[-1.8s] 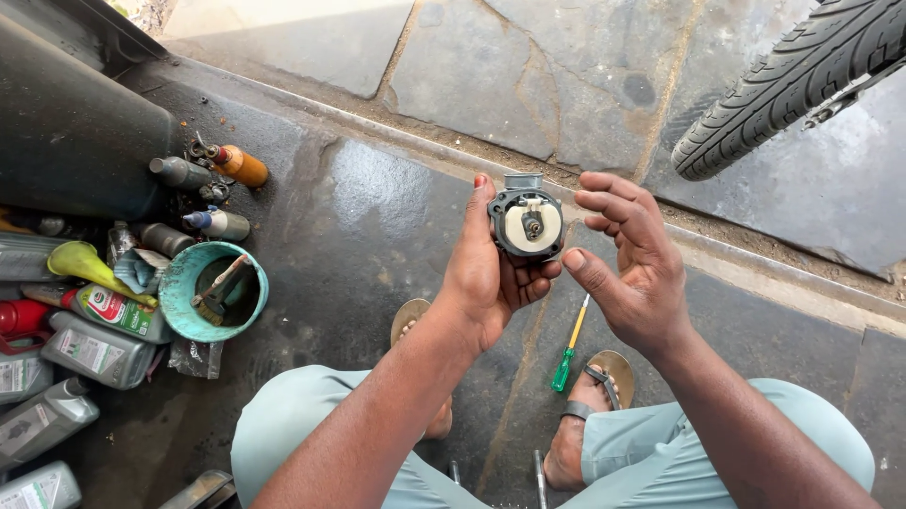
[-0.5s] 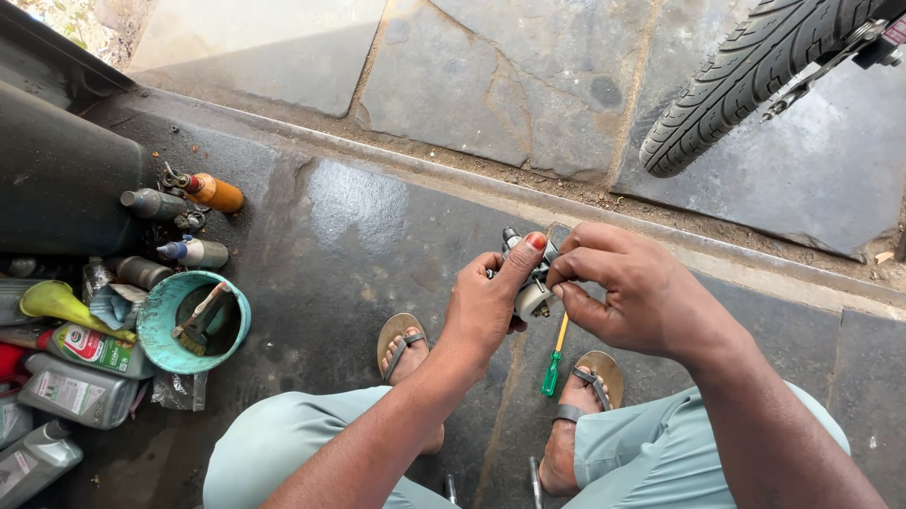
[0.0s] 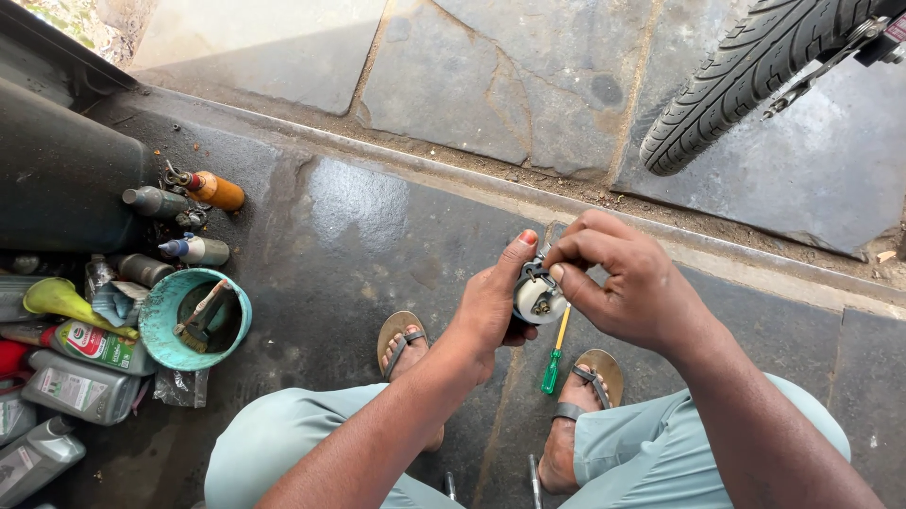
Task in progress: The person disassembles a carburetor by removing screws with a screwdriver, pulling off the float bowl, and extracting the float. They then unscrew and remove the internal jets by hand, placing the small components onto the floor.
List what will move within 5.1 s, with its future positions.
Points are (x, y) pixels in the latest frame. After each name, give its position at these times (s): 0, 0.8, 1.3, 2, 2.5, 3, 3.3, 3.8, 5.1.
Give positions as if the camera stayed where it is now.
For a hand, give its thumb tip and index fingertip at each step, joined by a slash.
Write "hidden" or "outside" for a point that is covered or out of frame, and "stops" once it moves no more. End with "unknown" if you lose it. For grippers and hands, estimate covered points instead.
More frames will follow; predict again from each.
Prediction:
grey metal carburetor body: (535, 288) (492, 249) (491, 238) (474, 236) (410, 213) (268, 166) (282, 157) (297, 160) (314, 170)
cream plastic float: (537, 300) (501, 257) (519, 246) (545, 254) (590, 218) (544, 265) (516, 284) (510, 284) (518, 288)
short brass main jet: (542, 305) (505, 261) (535, 249) (511, 240) (450, 213) hidden hidden hidden (352, 147)
left hand: (527, 238)/(544, 288) (454, 216)/(509, 249) (471, 227)/(487, 239) (444, 222)/(474, 233) (358, 203)/(423, 197) (164, 172)/(283, 149) (184, 162)/(302, 160) (197, 170)/(313, 163) (234, 193)/(335, 185)
right hand: (557, 280)/(555, 269) (617, 214)/(603, 201) (512, 281)/(529, 231) (557, 270)/(537, 234) (609, 231)/(563, 204) (530, 271)/(529, 261) (507, 289)/(511, 278) (518, 277)/(516, 268) (490, 343)/(495, 340)

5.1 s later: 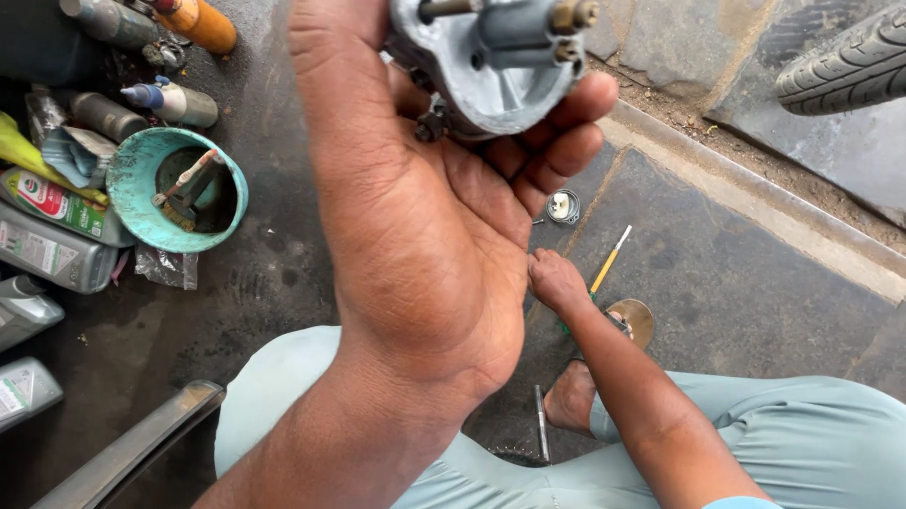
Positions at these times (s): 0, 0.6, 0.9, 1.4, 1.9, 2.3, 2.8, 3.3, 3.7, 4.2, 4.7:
grey metal carburetor body: (481, 54) (519, 68) (556, 62) (695, 137) (646, 116) (691, 151) (586, 99) (489, 48) (513, 55) (513, 74) (507, 82)
green and yellow screwdriver: (597, 281) (597, 281) (597, 281) (597, 281) (597, 281) (635, 255) (719, 171) (623, 213) (678, 200) (595, 241) (615, 244)
short brass main jet: (578, 14) (611, 35) (633, 71) (748, 172) (666, 138) (719, 185) (613, 111) (572, 104) (530, 96) (526, 113) (516, 122)
slender brass pilot jet: (566, 54) (594, 71) (660, 123) (742, 188) hidden hidden hidden hidden hidden hidden hidden
left hand: (323, 80)/(504, 88) (369, 65)/(542, 87) (462, 3)/(583, 53) (650, 74)/(697, 123) (586, 39)/(667, 108) (628, 68)/(708, 132) (509, 48)/(604, 74) (385, 8)/(507, 12) outside/(513, 42) (384, 2)/(522, 63) (374, 16)/(536, 70)
right hand: (527, 269)/(532, 266) (575, 221)/(580, 221) (657, 153)/(667, 168) (853, 220)/(855, 204) (642, 205)/(661, 202) (588, 238)/(596, 235) (708, 175)/(687, 155) (625, 233)/(622, 199) (685, 246)/(672, 194) (618, 276)/(606, 232) (645, 277)/(620, 230)

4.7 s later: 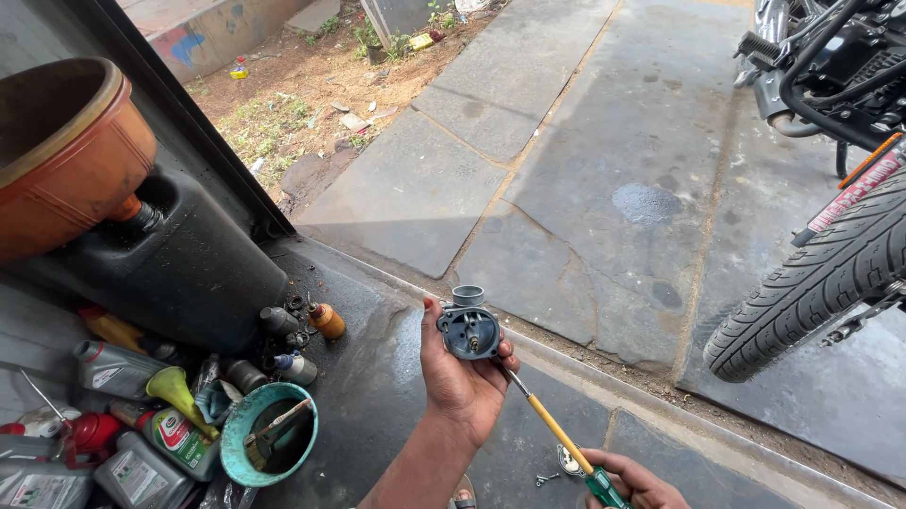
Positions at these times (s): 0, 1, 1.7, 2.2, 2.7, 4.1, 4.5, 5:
grey metal carburetor body: (470, 328) (460, 312) (470, 319) (468, 321) (471, 324) (469, 323) (458, 319) (467, 325)
green and yellow screwdriver: (569, 447) (592, 428) (532, 459) (531, 477) (527, 488) (539, 488) (567, 481) (524, 504)
short brass main jet: (474, 342) (466, 328) (476, 338) (473, 353) (479, 359) (482, 360) (478, 361) (474, 364)
left hand: (426, 306)/(482, 325) (412, 294)/(462, 309) (434, 296)/(467, 306) (441, 303)/(471, 304) (436, 309)/(477, 313) (453, 309)/(455, 310) (432, 306)/(442, 308) (443, 311)/(452, 310)
right hand: (608, 487)/(586, 449) (624, 483)/(610, 437) outside/(555, 469) outside/(545, 492) outside outside/(545, 492) outside/(566, 497) outside

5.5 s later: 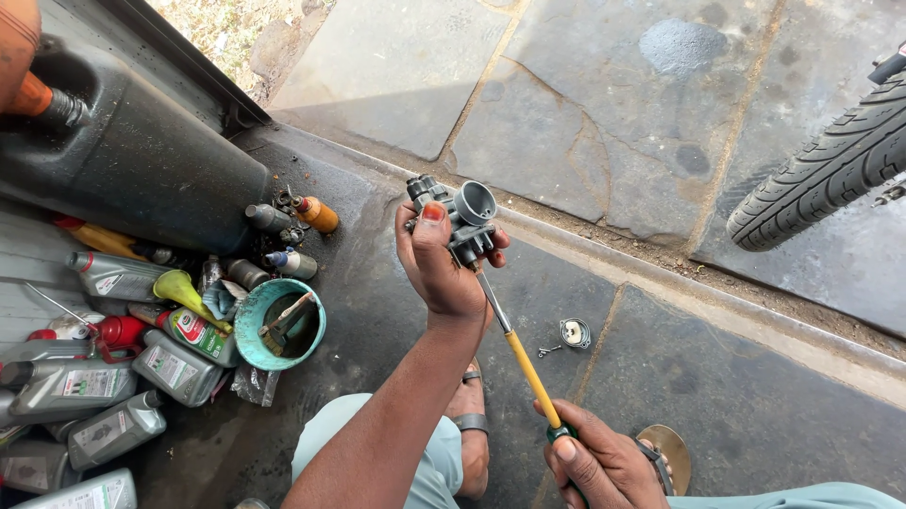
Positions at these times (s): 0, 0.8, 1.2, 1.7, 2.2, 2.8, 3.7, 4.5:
grey metal carburetor body: (462, 222) (478, 199) (477, 193) (483, 194) (491, 194) (485, 190) (565, 252) (586, 276)
green and yellow screwdriver: (542, 399) (562, 357) (554, 352) (556, 355) (560, 357) (564, 347) (678, 341) (659, 342)
short brass main jet: (476, 266) (489, 240) (490, 236) (494, 237) (500, 237) hidden hidden hidden
left hand: (434, 212)/(442, 204) (457, 185)/(459, 186) (455, 179)/(462, 180) (460, 179)/(469, 178) (470, 182)/(479, 180) (482, 180)/(472, 188) (580, 231)/(557, 240) (613, 278)/(579, 271)
right hand: (564, 428)/(549, 402) (587, 400)/(561, 368) (580, 399)/(556, 368) (582, 402)/(556, 371) (583, 405)/(559, 369) (572, 394)/(568, 350) (646, 326)/(623, 331) (616, 332)/(618, 344)

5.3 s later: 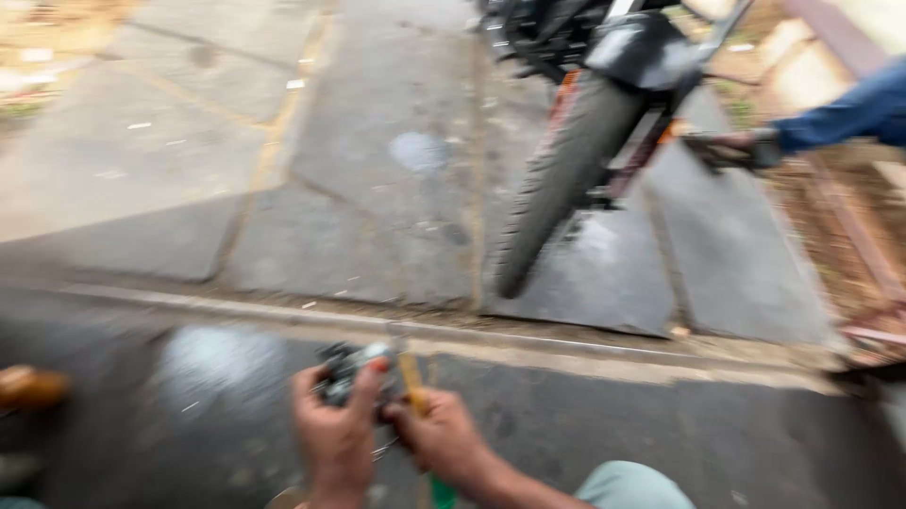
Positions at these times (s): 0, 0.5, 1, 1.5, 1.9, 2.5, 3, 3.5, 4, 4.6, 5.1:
grey metal carburetor body: (354, 373) (363, 379) (357, 382) (361, 379) (360, 380) (361, 380) (354, 387) (355, 391) (267, 338) (292, 338) (293, 339)
green and yellow screwdriver: (419, 404) (433, 402) (427, 401) (417, 404) (429, 406) (427, 406) (441, 391) (431, 397) (427, 433) (407, 457) (407, 457)
left hand: (367, 371)/(341, 369) (381, 366)/(356, 377) (375, 367)/(355, 379) (374, 367)/(354, 379) (370, 367)/(354, 380) (371, 365)/(354, 380) (323, 369)/(349, 372) (315, 370)/(360, 370) (238, 310)/(264, 321) (276, 319)/(277, 332) (283, 323)/(276, 331)
right hand: (386, 411)/(392, 425) (406, 406)/(410, 413) (401, 412)/(406, 425) (400, 407)/(398, 422) (400, 409)/(398, 421) (397, 413)/(398, 425) (401, 410)/(410, 414) (389, 429)/(393, 418) (434, 428)/(404, 408) (406, 452)/(381, 446) (407, 450)/(386, 441)

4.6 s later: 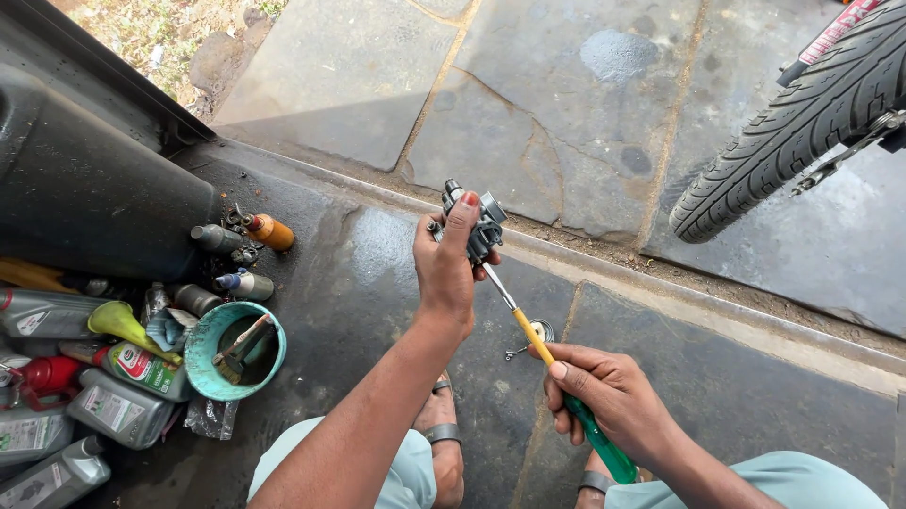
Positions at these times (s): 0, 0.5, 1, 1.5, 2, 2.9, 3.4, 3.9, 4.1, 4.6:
grey metal carburetor body: (474, 225) (475, 226) (482, 228) (523, 266) (540, 283) (542, 281) (541, 281) (541, 282) (535, 280) (545, 298)
green and yellow screwdriver: (556, 370) (555, 371) (554, 363) (587, 355) (599, 352) (596, 358) (598, 356) (596, 358) (602, 353) (632, 342)
left hand: (466, 201)/(460, 216) (472, 206)/(460, 215) (493, 216)/(469, 219) (533, 252)/(511, 259) (559, 277)/(527, 278) (558, 273)/(528, 279) (555, 274)/(529, 279) (553, 273)/(528, 279) (544, 265)/(524, 275) (524, 259)/(547, 283)
right hand: (558, 366)/(531, 351) (558, 364)/(536, 348) (550, 349)/(537, 363) (548, 338)/(556, 355) (559, 323)/(563, 331) (559, 327)/(547, 336) (561, 326)/(552, 335) (558, 329)/(556, 331) (562, 335)/(567, 338) (575, 326)/(586, 338)

